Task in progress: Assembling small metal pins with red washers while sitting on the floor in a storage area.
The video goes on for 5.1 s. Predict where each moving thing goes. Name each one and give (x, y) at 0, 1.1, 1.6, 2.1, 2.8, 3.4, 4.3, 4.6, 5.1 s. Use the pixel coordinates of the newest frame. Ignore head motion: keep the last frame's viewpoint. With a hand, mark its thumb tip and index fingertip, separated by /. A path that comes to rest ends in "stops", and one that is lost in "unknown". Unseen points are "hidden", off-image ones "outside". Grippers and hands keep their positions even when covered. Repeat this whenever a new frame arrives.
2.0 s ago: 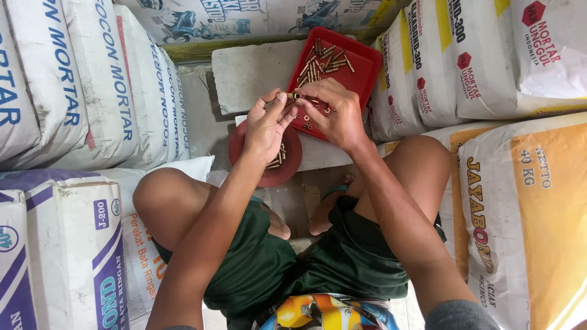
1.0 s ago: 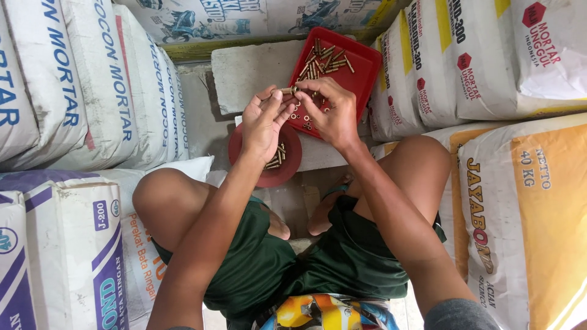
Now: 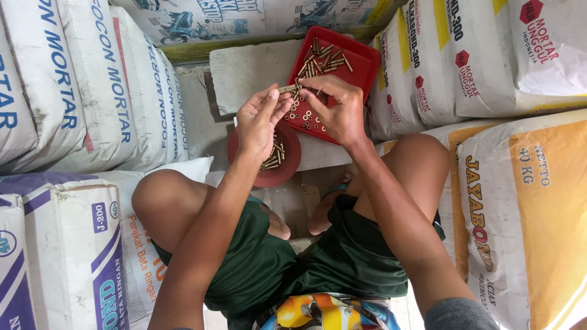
left hand: (274, 93)/(276, 87) (277, 94)/(280, 87) (280, 94)/(284, 87) (280, 94)/(283, 85) (281, 95)/(284, 87) (284, 97)/(284, 86) (280, 94)/(288, 90) (279, 95)/(284, 88) (277, 93)/(291, 100)
right hand: (303, 88)/(300, 82) (309, 93)/(308, 67) (313, 95)/(310, 86) (324, 76)/(314, 93) (315, 88)/(311, 87) (312, 92)/(310, 104) (306, 103)/(310, 92) (305, 96)/(306, 96) (305, 100)/(305, 97)

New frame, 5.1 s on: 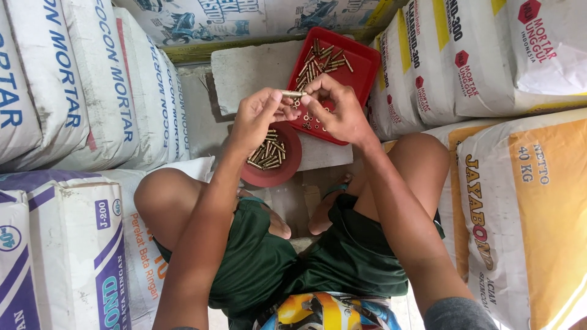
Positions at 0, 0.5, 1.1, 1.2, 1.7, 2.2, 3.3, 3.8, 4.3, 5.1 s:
brass anchor bolt: (292, 93) (290, 105) (290, 102) (288, 107) (291, 104) (288, 104) (269, 136) hidden hidden hidden
left hand: (279, 93)/(292, 100) (281, 96)/(278, 124) (279, 96)/(280, 124) (275, 95)/(274, 124) (282, 100)/(282, 121) (280, 99)/(282, 118) (264, 134)/(258, 124) (295, 114)/(294, 105) (302, 122)/(296, 122) (299, 120)/(301, 118)
right hand: (306, 100)/(307, 97) (303, 104)/(302, 110) (304, 99)/(307, 118) (305, 99)/(303, 107) (305, 97)/(311, 121) (299, 102)/(301, 111) (288, 113)/(291, 118) (337, 72)/(341, 77) (318, 101)/(310, 92) (315, 105)/(319, 103)

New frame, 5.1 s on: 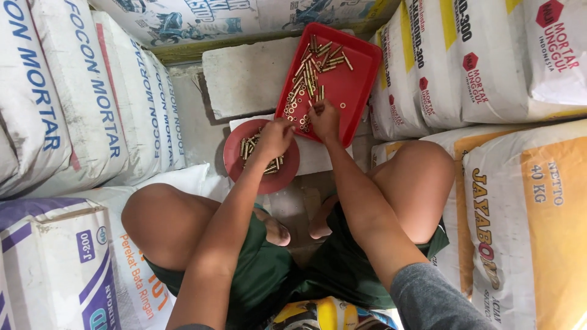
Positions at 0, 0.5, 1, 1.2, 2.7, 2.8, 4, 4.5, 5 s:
brass anchor bolt: hidden hidden hidden (327, 96) (284, 98) (282, 97) (287, 103) hidden hidden
left hand: (293, 130)/(295, 127) (290, 121)/(292, 118) (292, 123)/(296, 120) (289, 120)/(294, 118) (271, 109)/(269, 100) (269, 106)/(267, 95) (280, 114)/(291, 106) (285, 110)/(291, 129) (289, 118)/(296, 124)
right hand: (310, 110)/(315, 107) (323, 102)/(330, 98) (321, 105)/(326, 101) (326, 104)/(327, 103) (301, 89)/(301, 87) (300, 91)/(300, 86) (296, 93)/(294, 92) (313, 94)/(315, 101) (319, 127)/(319, 123)

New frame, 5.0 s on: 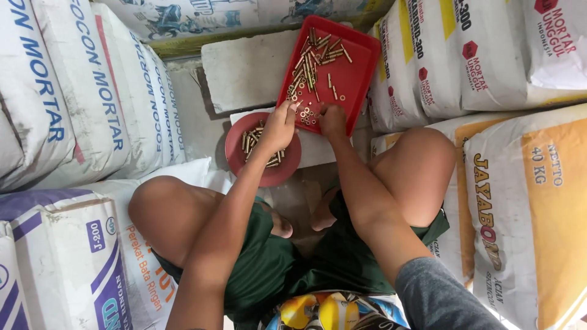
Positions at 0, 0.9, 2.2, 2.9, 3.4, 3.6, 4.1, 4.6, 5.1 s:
brass anchor bolt: hidden hidden (275, 108) (274, 116) (276, 111) (267, 104) (269, 103) (286, 108) (236, 90)
left hand: (294, 105)/(300, 112) (292, 106)/(299, 109) (295, 112)/(280, 121) (299, 119)/(283, 125) (297, 117)/(280, 125) (294, 112)/(273, 116) (289, 114)/(273, 115) (279, 102)/(288, 120) (227, 84)/(242, 92)
right hand: (321, 117)/(320, 114) (317, 111)/(320, 109) (316, 100)/(309, 84) (303, 113)/(303, 88) (311, 109)/(304, 87) (326, 96)/(316, 75) (300, 122)/(290, 109) (311, 107)/(303, 106) (344, 76)/(327, 61)

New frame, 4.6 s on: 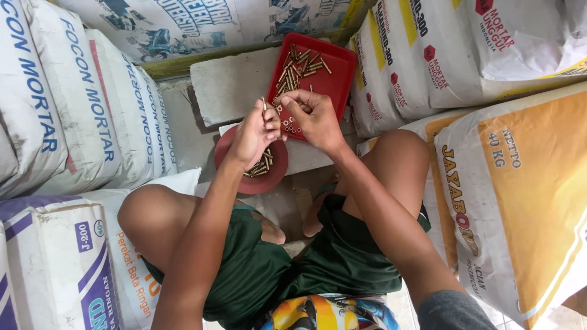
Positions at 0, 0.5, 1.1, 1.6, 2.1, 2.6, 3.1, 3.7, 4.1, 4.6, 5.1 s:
brass anchor bolt: (263, 105) (217, 89) (261, 118) (263, 126) (266, 126) (260, 104) (260, 105) (263, 111) (264, 109) (261, 103) (265, 107)
left hand: (257, 98)/(267, 115) (208, 84)/(222, 91) (259, 122)/(261, 125) (258, 132)/(259, 134) (260, 132)/(263, 134) (255, 109)/(269, 109) (255, 113)/(271, 116) (261, 117)/(274, 122) (260, 114)/(274, 118) (255, 104)/(272, 105) (262, 109)/(272, 109)
right hand: (286, 101)/(279, 101) (318, 75)/(301, 63) (294, 121)/(298, 117) (298, 120)/(298, 115) (298, 118)/(299, 115) (292, 73)/(291, 80) (278, 99)/(276, 103) (272, 105)/(269, 109) (272, 99)/(272, 107) (302, 102)/(284, 89) (290, 89)/(278, 84)

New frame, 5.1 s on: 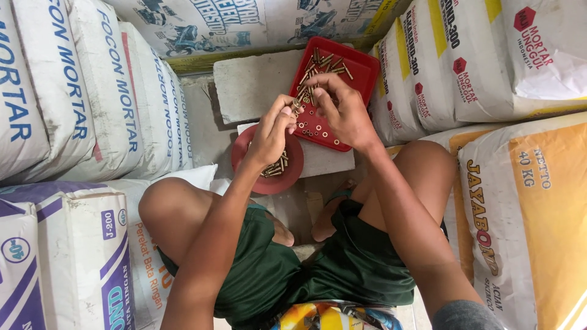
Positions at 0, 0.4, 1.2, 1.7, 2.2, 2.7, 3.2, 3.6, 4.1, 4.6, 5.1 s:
small brass nut: hidden (301, 101) (294, 103) (298, 103) (302, 105) (303, 108) (303, 110) stops
left hand: (290, 108)/(300, 109) (292, 114)/(300, 113) (286, 109)/(295, 106) (288, 113)/(289, 104) (288, 114)/(291, 106) (290, 117)/(293, 109) stops
right hand: (320, 90)/(308, 84) (305, 96)/(305, 88) (297, 104)/(290, 92) (304, 106)/(301, 99) (305, 109)/(300, 97) (311, 108)/(308, 107) (311, 105)/(313, 113) (306, 107)/(312, 121) (309, 112)/(306, 104) (310, 112)/(311, 115) (315, 102)/(311, 109)

